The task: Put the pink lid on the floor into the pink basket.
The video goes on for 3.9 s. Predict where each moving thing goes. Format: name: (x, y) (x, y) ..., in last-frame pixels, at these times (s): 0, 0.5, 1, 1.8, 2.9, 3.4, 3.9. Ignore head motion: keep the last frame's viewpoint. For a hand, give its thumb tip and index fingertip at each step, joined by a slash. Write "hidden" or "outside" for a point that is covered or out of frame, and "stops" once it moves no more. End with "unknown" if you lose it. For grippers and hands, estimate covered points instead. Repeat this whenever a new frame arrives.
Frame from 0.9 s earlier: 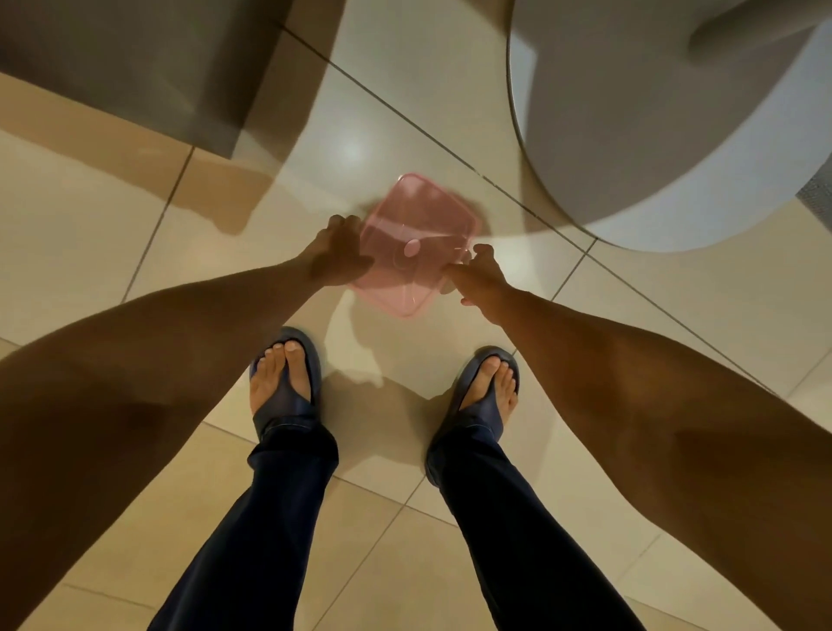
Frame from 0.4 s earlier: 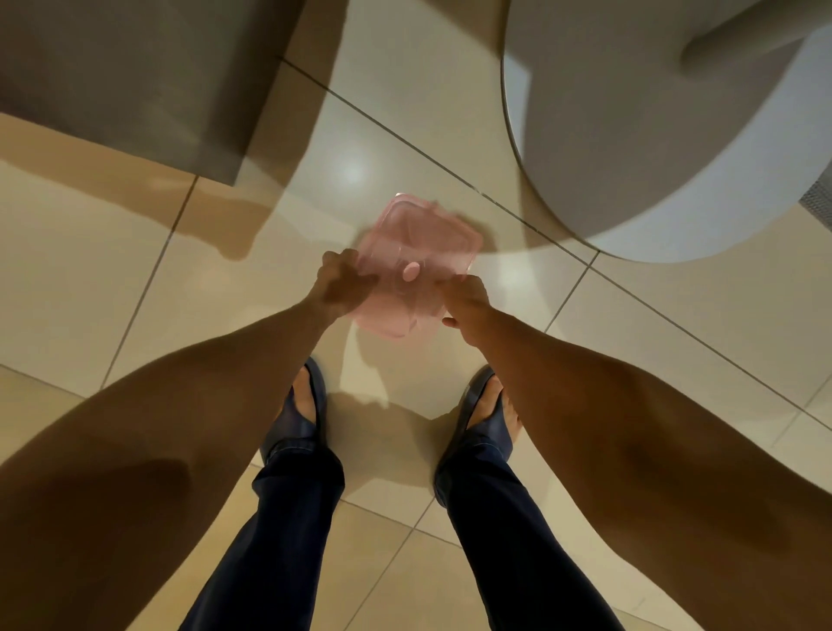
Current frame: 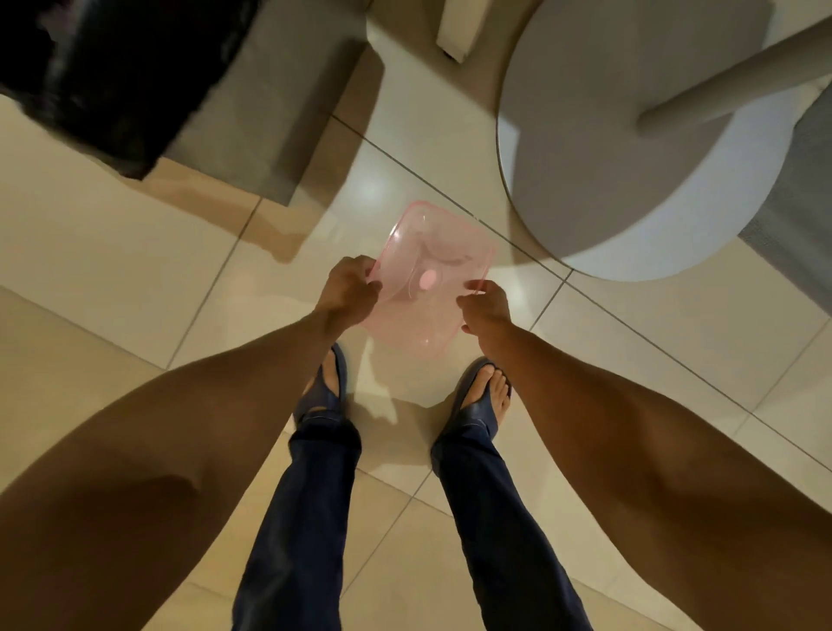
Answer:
translucent pink plastic lid: (428, 278) (415, 240) hidden hidden hidden hidden hidden
left hand: (372, 281)/(376, 269) (266, 248)/(280, 229) unknown
right hand: (462, 302)/(463, 287) (506, 291)/(505, 249) unknown

